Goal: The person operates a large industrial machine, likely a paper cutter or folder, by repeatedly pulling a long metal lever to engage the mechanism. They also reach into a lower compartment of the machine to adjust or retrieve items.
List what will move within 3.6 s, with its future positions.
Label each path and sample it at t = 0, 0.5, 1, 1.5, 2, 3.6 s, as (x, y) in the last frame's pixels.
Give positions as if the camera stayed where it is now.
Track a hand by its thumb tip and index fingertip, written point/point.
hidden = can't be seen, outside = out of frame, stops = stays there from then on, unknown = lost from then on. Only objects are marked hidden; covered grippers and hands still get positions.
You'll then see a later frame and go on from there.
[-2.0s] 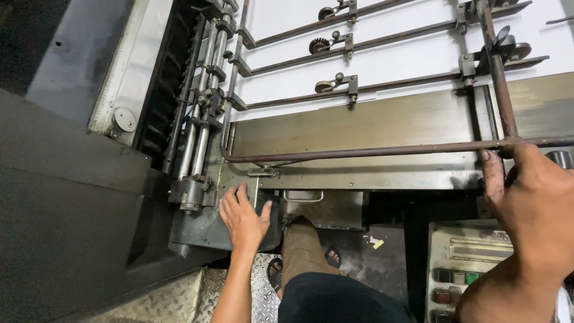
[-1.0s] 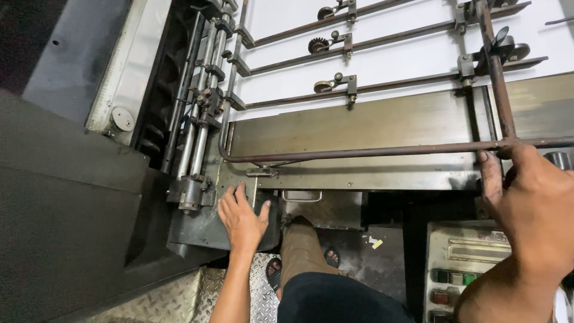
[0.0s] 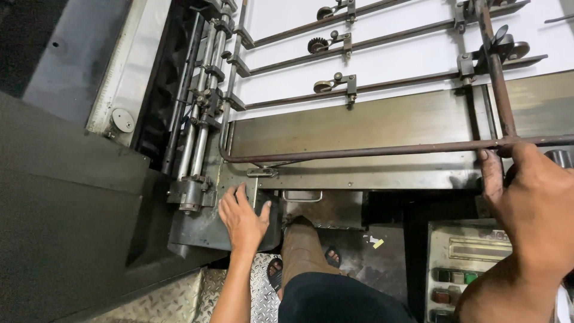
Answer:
right hand: (489, 157)/(513, 172) (487, 154)/(510, 164) (491, 162)/(511, 170) (498, 149)/(524, 152) (499, 152)/(524, 156) (495, 149)/(520, 154)

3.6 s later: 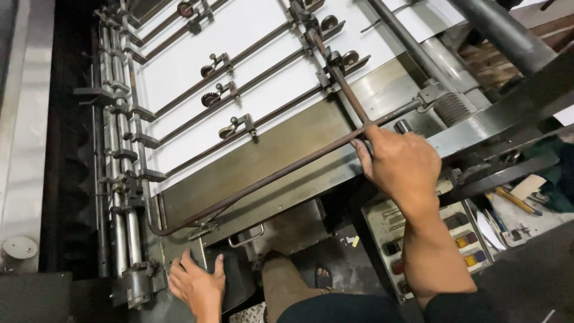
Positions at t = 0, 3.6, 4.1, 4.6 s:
right hand: (356, 143)/(373, 140) (365, 155)/(381, 153) (366, 152)/(386, 152) (364, 151)/(382, 152)

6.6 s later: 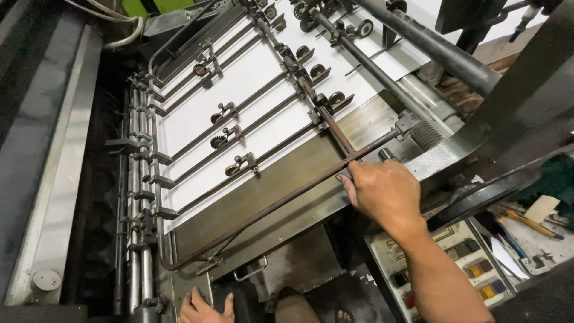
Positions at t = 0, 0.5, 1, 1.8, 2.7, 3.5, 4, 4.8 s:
right hand: (340, 178)/(361, 179) (340, 176)/(361, 179) (341, 177)/(361, 179) (340, 176)/(361, 179) (342, 176)/(361, 179) (343, 176)/(363, 180) (342, 175)/(365, 180) (346, 175)/(371, 185)

